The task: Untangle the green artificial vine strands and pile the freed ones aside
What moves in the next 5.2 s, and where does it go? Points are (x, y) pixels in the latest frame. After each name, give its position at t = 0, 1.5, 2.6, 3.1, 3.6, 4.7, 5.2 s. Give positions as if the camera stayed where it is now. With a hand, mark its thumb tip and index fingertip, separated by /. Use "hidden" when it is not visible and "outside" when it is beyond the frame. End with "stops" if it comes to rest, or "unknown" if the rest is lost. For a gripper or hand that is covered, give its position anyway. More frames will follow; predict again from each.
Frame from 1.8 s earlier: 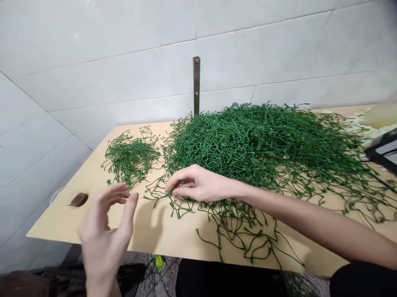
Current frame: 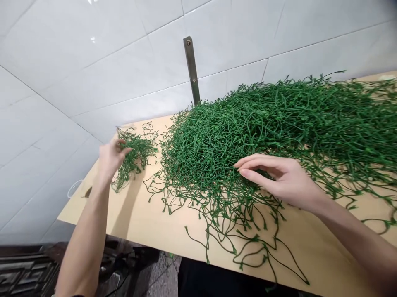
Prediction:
tangled bunch of green vine strands: hidden (185, 136) (216, 144) (223, 155) (214, 160) (215, 150) (201, 143)
left hand: (133, 149)/(129, 145) (147, 137)/(147, 132) (204, 149)/(202, 136) (213, 158)/(215, 150) (213, 156)/(212, 155) (234, 150)/(200, 164) (223, 141)/(197, 155)
right hand: (238, 172)/(238, 176) (181, 134)/(176, 127) (214, 132)/(207, 131) (231, 147)/(223, 146) (218, 153)/(213, 157) (216, 165)/(240, 150) (220, 160)/(251, 141)

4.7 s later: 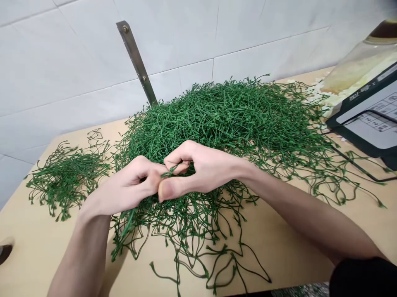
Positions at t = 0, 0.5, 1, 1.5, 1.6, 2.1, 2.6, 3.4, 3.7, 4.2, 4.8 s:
tangled bunch of green vine strands: (160, 178) (141, 169) (162, 170) (167, 163) (167, 165) (171, 167) (175, 168) (172, 165) (172, 167) (168, 164) (162, 169)
left hand: (179, 180)/(147, 196) (168, 166)/(142, 184) (168, 155)/(165, 173) (169, 156)/(170, 161) (170, 157)/(171, 161) (172, 158)/(172, 160) (178, 162)/(179, 162) (174, 159)/(173, 166) (175, 158)/(171, 167) (173, 157)/(170, 162) (180, 185)/(149, 188)
right hand: (155, 211)/(191, 170) (168, 191)/(202, 157) (170, 165)/(170, 164) (172, 162)/(173, 159) (171, 162)/(175, 160) (182, 159)/(179, 162) (185, 156)/(192, 161) (188, 149)/(188, 161) (174, 169)/(179, 166) (179, 156)/(181, 168) (165, 211)/(199, 160)

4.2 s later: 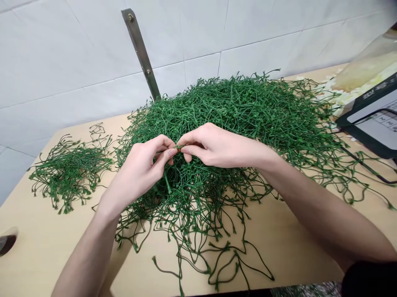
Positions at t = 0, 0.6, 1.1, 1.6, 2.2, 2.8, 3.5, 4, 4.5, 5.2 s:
tangled bunch of green vine strands: (173, 158) (169, 163) (113, 151) (166, 156) (169, 152) (175, 154) (174, 165) (170, 166) (175, 155) (176, 157)
left hand: (178, 151)/(175, 157) (186, 180)/(154, 182) (161, 149)/(130, 161) (170, 142)/(168, 149) (172, 142)/(168, 144) (179, 151)/(174, 146) (179, 171)/(159, 182) (189, 192)/(164, 188) (178, 153)/(176, 154) (181, 158)/(174, 167)
right hand: (185, 151)/(186, 163) (172, 206)/(207, 154) (175, 156)/(232, 138) (190, 177)/(170, 134) (169, 152)/(176, 146) (179, 157)/(184, 157) (164, 197)/(205, 162) (174, 224)/(205, 167) (179, 148)/(199, 154) (184, 164)/(186, 167)

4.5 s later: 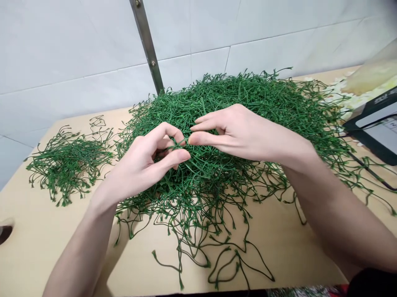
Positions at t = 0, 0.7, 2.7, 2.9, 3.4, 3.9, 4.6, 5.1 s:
left hand: (185, 150)/(182, 150) (188, 154)/(179, 164) (183, 138)/(182, 151) (186, 145)/(182, 150) (194, 163)/(183, 157) (200, 165)/(174, 168) (188, 134)/(182, 160) (188, 137)/(177, 158)
right hand: (188, 144)/(206, 152) (190, 162)/(192, 165) (188, 148)/(194, 156) (186, 170)/(192, 168) (189, 160)/(192, 166) (182, 167)/(209, 156) (188, 130)/(215, 145) (182, 152)/(188, 151)

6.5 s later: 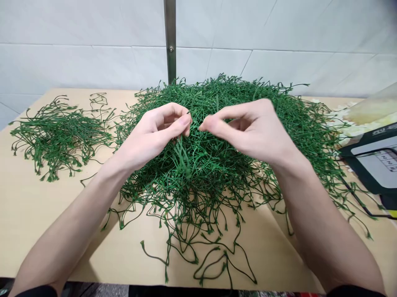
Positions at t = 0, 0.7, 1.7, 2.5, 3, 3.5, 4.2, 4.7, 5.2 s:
tangled bunch of green vine strands: (182, 144) (196, 143) (195, 153) (199, 140) (172, 137) (194, 139) (199, 142) stops
left hand: (194, 120)/(188, 127) (207, 140)/(193, 137) (207, 144)/(184, 167) (215, 166)/(172, 151) (203, 139)/(157, 140) (202, 120)/(193, 141) (205, 131)/(193, 133) (209, 139)/(193, 137) (209, 154)/(194, 153)
right hand: (200, 126)/(203, 135) (190, 150)/(199, 150) (189, 154)/(202, 158) (191, 179)/(236, 147) (204, 146)/(253, 138) (197, 137)/(201, 140) (209, 148)/(213, 146) (207, 154)/(205, 140) (203, 152)/(206, 155)

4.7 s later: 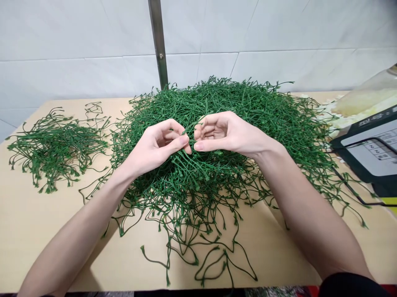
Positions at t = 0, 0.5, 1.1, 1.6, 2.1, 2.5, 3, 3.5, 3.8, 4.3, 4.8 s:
tangled bunch of green vine strands: (190, 149) (191, 147) (187, 146) (187, 148) (186, 149) (190, 150) (189, 157) (191, 161) (186, 171) (188, 158) (182, 137)
left hand: (198, 141)/(185, 141) (201, 156)/(188, 156) (198, 152)/(170, 163) (204, 172)/(171, 168) unknown
right hand: (197, 156)/(196, 143) (195, 154)/(198, 157) (182, 163)/(211, 154) (179, 185)/(210, 165) (187, 167)/(197, 172) (182, 170)/(195, 171) (181, 181)/(204, 178) (177, 201)/(222, 159) (178, 217)/(220, 162) (189, 190)/(223, 150) (194, 144)/(196, 125)

